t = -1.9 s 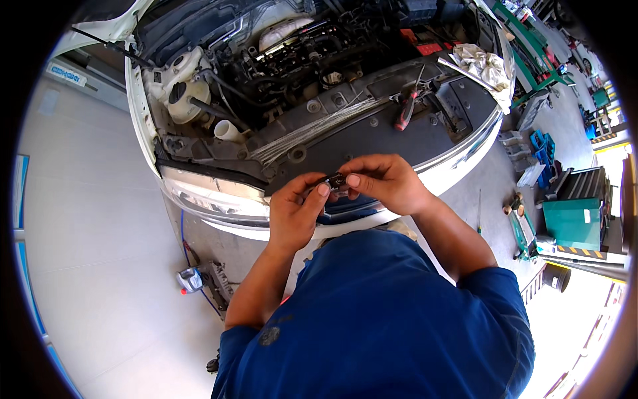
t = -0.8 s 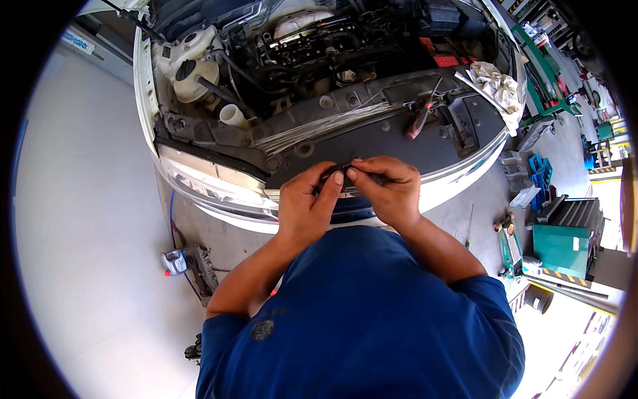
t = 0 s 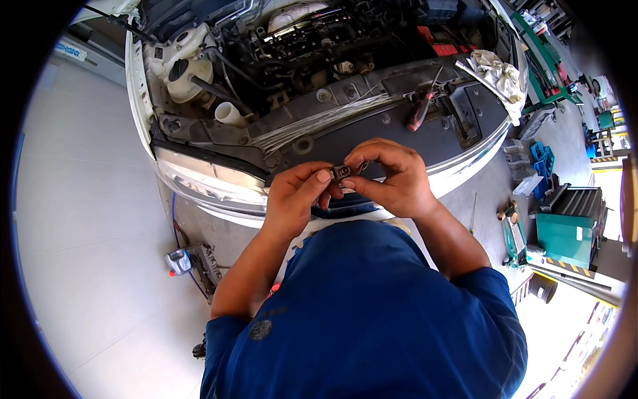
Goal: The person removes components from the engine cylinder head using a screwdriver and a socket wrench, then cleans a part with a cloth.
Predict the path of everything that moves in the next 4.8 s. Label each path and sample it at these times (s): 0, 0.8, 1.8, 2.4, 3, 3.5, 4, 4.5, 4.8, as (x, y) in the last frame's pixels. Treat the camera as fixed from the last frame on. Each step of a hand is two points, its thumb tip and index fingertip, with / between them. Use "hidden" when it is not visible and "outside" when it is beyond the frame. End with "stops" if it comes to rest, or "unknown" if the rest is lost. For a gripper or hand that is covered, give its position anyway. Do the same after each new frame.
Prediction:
small metal rocker arm: (340, 173) (344, 176) (340, 159) (348, 174) (352, 190) (363, 198) (364, 192) (369, 182) (350, 179)
left hand: (322, 171)/(336, 169) (330, 169)/(337, 168) (328, 154)/(334, 158) (335, 167)/(341, 170) (355, 205)/(349, 177) (361, 217)/(358, 177) (365, 208)/(358, 172) (366, 198)/(365, 164) (350, 193)/(351, 163)
right hand: (348, 186)/(348, 164) (350, 190)/(356, 173) (347, 175)/(339, 146) (354, 184)/(348, 156) (362, 194)/(352, 178) (373, 201)/(357, 184) (374, 192)/(355, 179) (377, 186)/(367, 174) (364, 183)/(352, 172)

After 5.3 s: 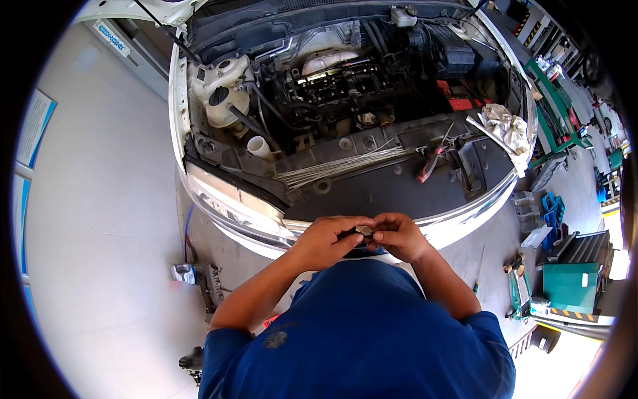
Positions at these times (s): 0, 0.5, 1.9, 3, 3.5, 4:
small metal rocker arm: (365, 230) (425, 209) (432, 229) (366, 100) (330, 97) hidden
left hand: (362, 240)/(372, 217) (454, 199)/(443, 189) (387, 259)/(388, 247) (253, 130)/(255, 122) (251, 142)/(251, 134) (258, 143)/(253, 138)
right hand: (376, 234)/(369, 225) (437, 218)/(429, 208) (438, 238)/(437, 229) (374, 101)/(376, 101) (336, 99)/(335, 95) (327, 87)/(328, 88)

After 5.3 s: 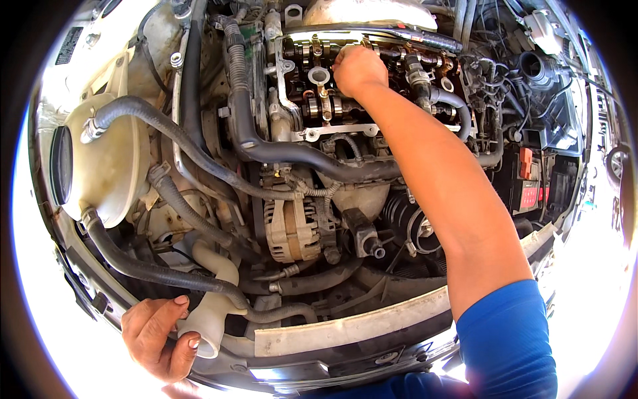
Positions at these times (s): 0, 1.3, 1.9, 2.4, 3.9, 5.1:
left hand: (200, 334)/(175, 299) (193, 333)/(170, 294) (190, 330)/(170, 292) (191, 329)/(170, 292) (314, 65)/(320, 28) (297, 51)/(315, 27)
right hand: (339, 67)/(342, 68) (323, 69)/(334, 68) (332, 73)/(329, 67) (332, 69)/(333, 68) (339, 24)/(335, 45) (339, 10)/(320, 42)

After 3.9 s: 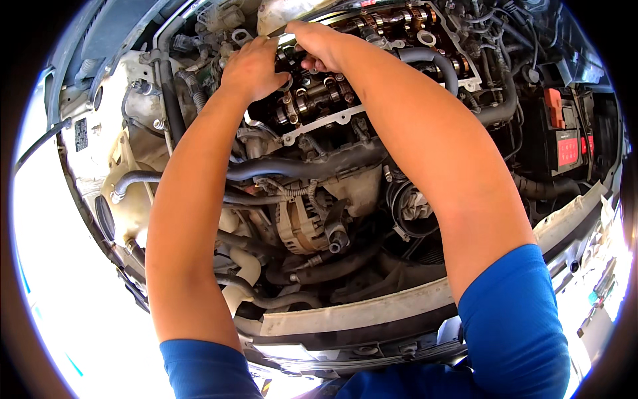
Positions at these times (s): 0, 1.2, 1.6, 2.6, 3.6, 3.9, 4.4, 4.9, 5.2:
left hand: (283, 72)/(275, 36) (264, 65)/(272, 36) (264, 64)/(273, 36) (262, 64)/(271, 37) (265, 63)/(273, 37) (266, 63)/(273, 38) (268, 62)/(274, 37) (280, 75)/(294, 51) (283, 80)/(297, 55)
right hand: (282, 27)/(293, 46) (280, 12)/(284, 46) (280, 13)/(282, 47) (275, 15)/(280, 44) stops

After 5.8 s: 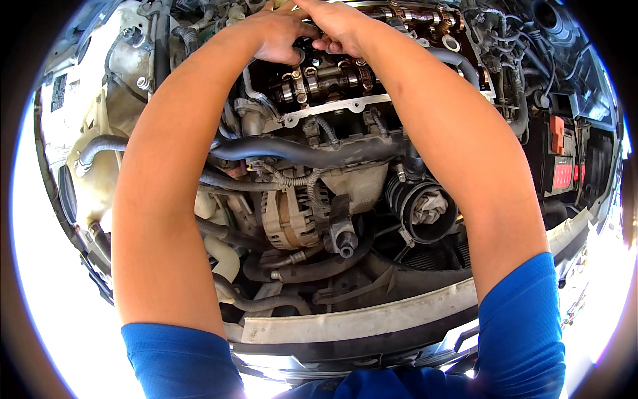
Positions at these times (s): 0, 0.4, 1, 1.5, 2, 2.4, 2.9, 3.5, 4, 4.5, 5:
red and black handled screwdriver: hidden hidden hidden hidden hidden hidden (483, 351) (483, 351) (481, 372) (336, 86) (321, 74)
left hand: (287, 58)/(310, 34) (290, 56)/(310, 36) (300, 57)/(318, 34) (319, 54)/(327, 29) (315, 47)/(324, 25) (296, 39)/(316, 7) (303, 32)/(318, 32) (288, 29)/(299, 35) (286, 33)/(305, 35) (289, 33)/(305, 33) (291, 34)/(305, 34)
right hand: outside/(286, 23) outside/(286, 22) outside/(285, 18) (299, 3)/(292, 22) (307, 4)/(303, 27) (308, 10)/(302, 26) (568, 93)/(545, 84) (533, 342)/(532, 338) (468, 383)/(487, 365) (339, 117)/(358, 109) (323, 100)/(344, 96)

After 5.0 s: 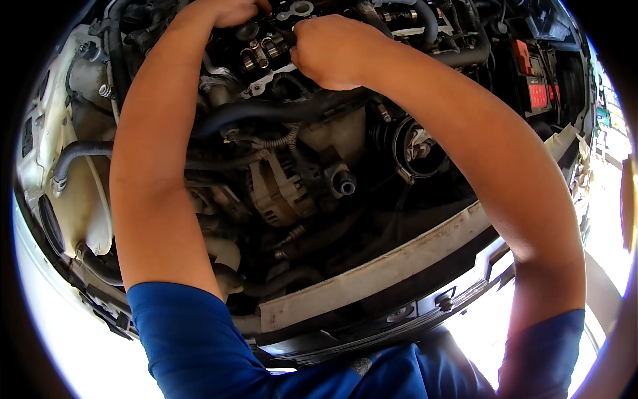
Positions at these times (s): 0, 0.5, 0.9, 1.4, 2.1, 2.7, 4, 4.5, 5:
red and black handled screwdriver: (289, 39) (284, 34) (288, 31) (293, 36) (316, 23) (344, 9) (559, 187) (555, 199) hidden
left hand: (250, 13)/(262, 12) (251, 15)/(263, 11) (250, 14)/(264, 10) (254, 15)/(266, 12) (256, 15)/(267, 19) (248, 17)/(263, 12) (247, 8)/(265, 0) (250, 8)/(263, 1) (237, 18)/(255, 13)
right hand: (298, 58)/(317, 53) (322, 60)/(306, 61) (314, 57)/(320, 56) (304, 61)/(303, 37) (290, 26)/(302, 21) (381, 34)/(367, 21) (557, 211)/(567, 168) (565, 217)/(566, 182) unknown

